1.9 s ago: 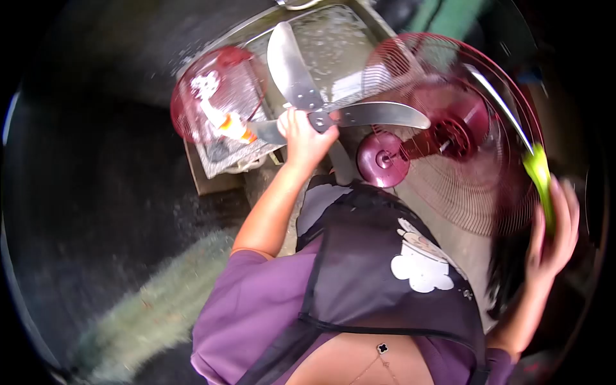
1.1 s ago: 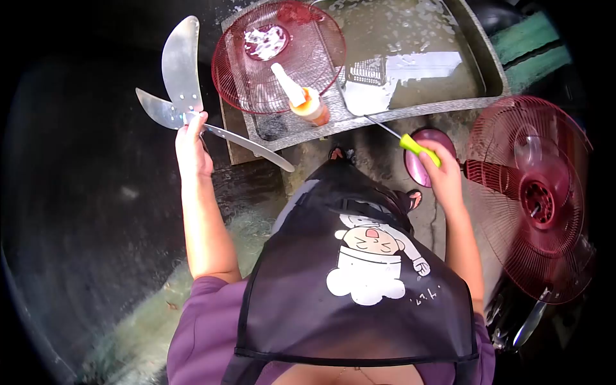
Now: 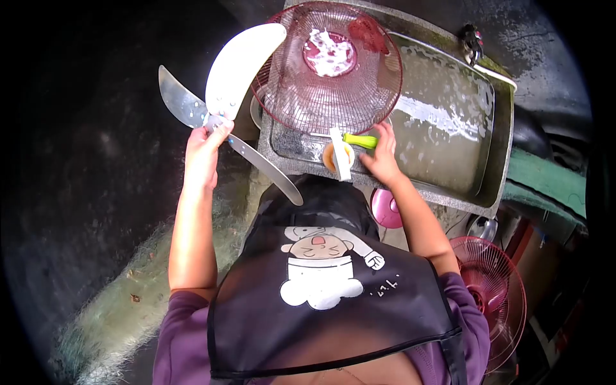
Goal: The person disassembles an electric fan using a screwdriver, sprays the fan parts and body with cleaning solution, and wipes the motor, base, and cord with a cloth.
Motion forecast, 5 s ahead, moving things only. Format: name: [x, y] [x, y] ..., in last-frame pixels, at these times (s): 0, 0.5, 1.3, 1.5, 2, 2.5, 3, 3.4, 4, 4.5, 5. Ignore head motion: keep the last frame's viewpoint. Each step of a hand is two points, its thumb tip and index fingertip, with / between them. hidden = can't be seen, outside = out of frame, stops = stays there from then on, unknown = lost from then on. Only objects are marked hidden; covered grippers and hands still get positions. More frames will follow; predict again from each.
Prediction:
silver four-blade fan propeller: [217, 121] [231, 107] [330, 62] [330, 61] [330, 61] [331, 61] [329, 61] [328, 62] [328, 60] [322, 62] [322, 62]
orange and white spray bottle: [339, 156] [364, 156] [400, 180] [400, 189] [416, 199] [415, 200] [400, 193] [416, 178] [435, 142] [399, 141] [369, 134]
left hand: [227, 123]/[226, 119] [235, 110]/[236, 102] [306, 78]/[299, 61] [286, 86]/[270, 64] [305, 137]/[294, 123] [312, 133]/[310, 130] [294, 130]/[296, 128] [277, 128]/[280, 121] [278, 128]/[280, 121] [269, 124]/[272, 117] [261, 127]/[264, 120]
right hand: [362, 156]/[377, 126] [349, 165]/[354, 135] [394, 152]/[397, 143] [394, 160]/[395, 149] [416, 166]/[417, 160] [416, 172]/[417, 167] [389, 169]/[395, 150] [399, 145]/[399, 126] [422, 103]/[422, 93] [375, 103]/[370, 89] [338, 91]/[333, 77]

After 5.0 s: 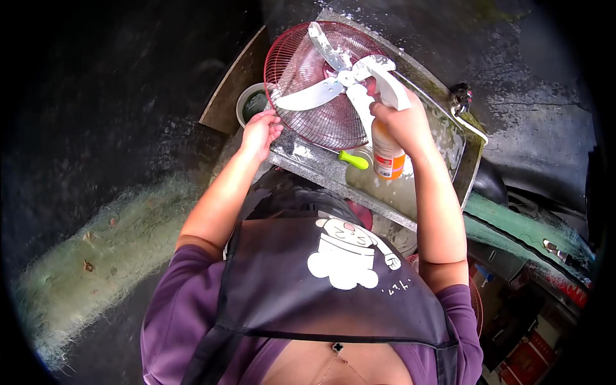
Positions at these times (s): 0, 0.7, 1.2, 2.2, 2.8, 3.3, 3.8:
silver four-blade fan propeller: [346, 78] [346, 78] [346, 78] [350, 81] [348, 81] [381, 69] [337, 71]
orange and white spray bottle: [388, 144] [357, 173] [349, 173] [387, 204] [394, 226] [397, 213] [392, 209]
left hand: [271, 117]/[274, 112] [273, 115]/[276, 110] [271, 117]/[272, 110] [295, 122]/[294, 94] [327, 112]/[314, 88] [361, 86]/[359, 93] [303, 78]/[326, 98]
right hand: [375, 106]/[373, 93] [351, 178]/[348, 165] [343, 180]/[342, 167] [383, 185]/[392, 170] [394, 208]/[403, 195] [393, 203]/[401, 188] [387, 195]/[393, 180]

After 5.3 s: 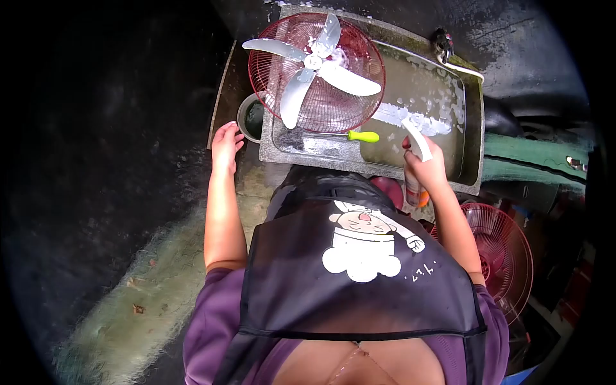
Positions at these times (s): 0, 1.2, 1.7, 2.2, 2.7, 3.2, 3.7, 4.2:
orange and white spray bottle: [416, 173] [399, 108] [358, 103] [366, 104] [380, 147] [346, 148] [345, 148] [384, 166]
left hand: [233, 125]/[235, 122] [218, 142]/[219, 140] [224, 137]/[225, 135] [218, 145]/[221, 141] [222, 132]/[224, 129] [227, 127]/[230, 125] [228, 125]/[231, 121] [273, 107]/[277, 104]
right hand: [407, 154]/[407, 146] [380, 78]/[373, 70] [324, 74]/[317, 67] [334, 73]/[330, 66] [356, 127]/[350, 117] [344, 153]/[339, 144] [341, 153]/[337, 142] [376, 169]/[384, 149]

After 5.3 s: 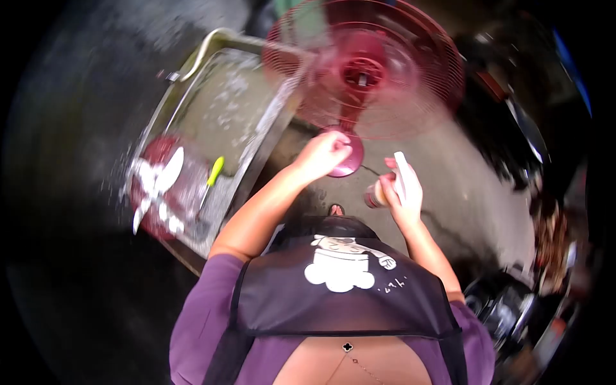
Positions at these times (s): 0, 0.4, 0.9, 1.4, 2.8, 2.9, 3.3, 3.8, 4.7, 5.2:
orange and white spray bottle: [388, 189] [311, 188] [191, 206] [204, 200] stops
left hand: [348, 151]/[346, 141] [321, 207]/[308, 172] [213, 204]/[192, 202] [219, 216]/[210, 222] [373, 79]/[355, 60] [374, 80]/[354, 59] [374, 81]/[356, 61] [374, 72]/[349, 66] [374, 75]/[349, 68] [368, 61]/[353, 67]
right hand: [383, 182]/[388, 160] [303, 189]/[303, 153] [289, 194]/[281, 157] [338, 172]/[347, 146] [450, 103]/[440, 84] stops

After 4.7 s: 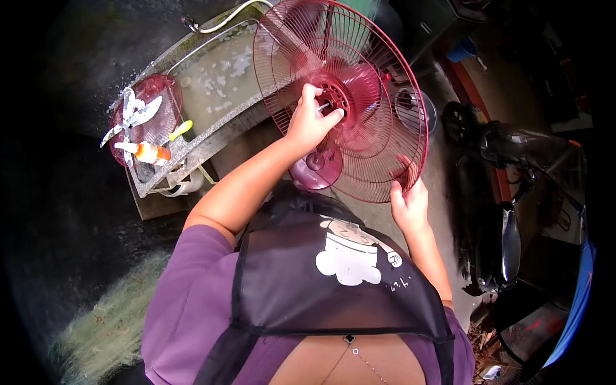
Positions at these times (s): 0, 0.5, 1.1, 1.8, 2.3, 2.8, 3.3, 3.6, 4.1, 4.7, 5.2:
red pedestal fan with rear grille: [346, 100] [345, 100] [344, 102] [345, 96] [346, 98] [354, 110] [357, 106] [362, 105] [370, 96] [360, 97] [352, 89]
red plastic grille lock nut: [330, 102] [331, 104] [329, 99] [341, 106] [341, 106] [357, 123] [359, 120] [368, 121] [375, 117] [361, 118] [359, 111]
left hand: [340, 113]/[319, 94] [338, 95]/[321, 94] [334, 89]/[319, 91] [300, 102]/[291, 91] [249, 67]/[251, 48] [267, 71]/[283, 67] [271, 74]/[284, 61] [275, 76]/[284, 66] [292, 84]/[299, 69] [272, 76]/[282, 65] [260, 79]/[275, 61]
right hand: [397, 184]/[401, 158] [399, 182]/[403, 156] [394, 183]/[402, 152] [428, 142]/[441, 140] [430, 155]/[448, 170] [340, 117]/[376, 125] [342, 116]/[370, 124] [351, 116]/[378, 121] [364, 110]/[390, 113] [354, 107]/[352, 115] [351, 103]/[354, 104]

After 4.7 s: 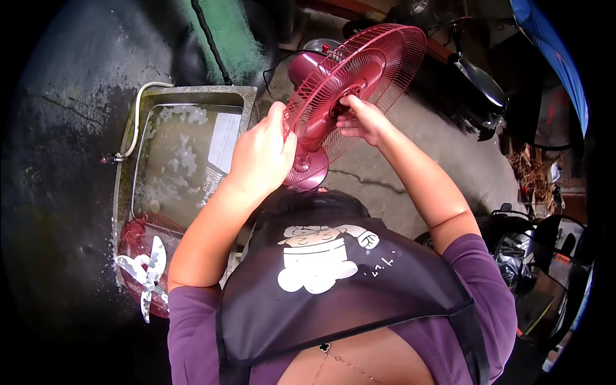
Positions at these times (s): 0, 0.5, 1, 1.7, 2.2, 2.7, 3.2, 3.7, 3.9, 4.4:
red pedestal fan with rear grille: [342, 89] [329, 88] [322, 92] [338, 102] [336, 102] [333, 102] [339, 105] stops
red plastic grille lock nut: [346, 103] [340, 99] [336, 100] [349, 112] [344, 112] [340, 110] [348, 109] [342, 116] stops
left hand: [287, 130]/[283, 114] [277, 141]/[269, 116] [268, 147]/[261, 124] [269, 148]/[264, 126] [265, 146]/[258, 121] [269, 150]/[263, 123] [271, 151]/[267, 126] [270, 158]/[263, 132] [265, 156]/[260, 130] [273, 165]/[265, 144]
right hand: [341, 100]/[338, 107] [333, 99]/[333, 97] [326, 105]/[333, 99] [337, 120]/[354, 109] [344, 121]/[359, 104] [331, 120]/[347, 100] [341, 112]/[358, 104] [335, 119]/[343, 117] [337, 130]/[339, 116] [352, 113]/[360, 117]

